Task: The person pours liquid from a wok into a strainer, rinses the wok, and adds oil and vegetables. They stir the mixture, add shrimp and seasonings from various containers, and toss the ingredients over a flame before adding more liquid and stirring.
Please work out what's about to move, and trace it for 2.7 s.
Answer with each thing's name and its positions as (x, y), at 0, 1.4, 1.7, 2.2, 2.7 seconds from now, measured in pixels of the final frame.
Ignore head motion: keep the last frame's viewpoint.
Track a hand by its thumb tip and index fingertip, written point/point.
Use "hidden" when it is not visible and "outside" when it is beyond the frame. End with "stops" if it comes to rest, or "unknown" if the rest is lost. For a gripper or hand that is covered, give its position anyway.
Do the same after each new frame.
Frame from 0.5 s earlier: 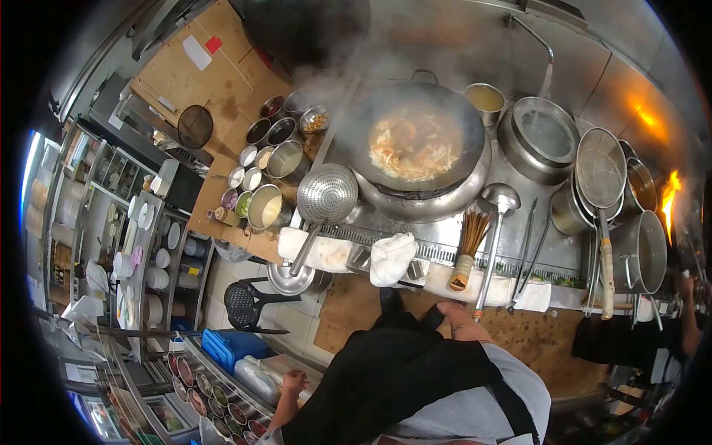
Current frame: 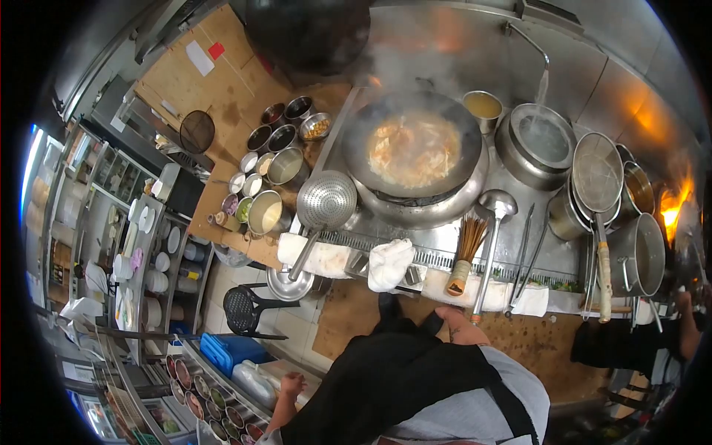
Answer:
left hand: (302, 376)/(303, 376) (309, 354)/(308, 352) (360, 244)/(357, 241) (409, 200)/(402, 195) (410, 200)/(404, 196)
right hand: (437, 309)/(441, 308) (436, 308)/(441, 306) (427, 332)/(430, 337) (409, 401)/(411, 399) (404, 390)/(404, 390)

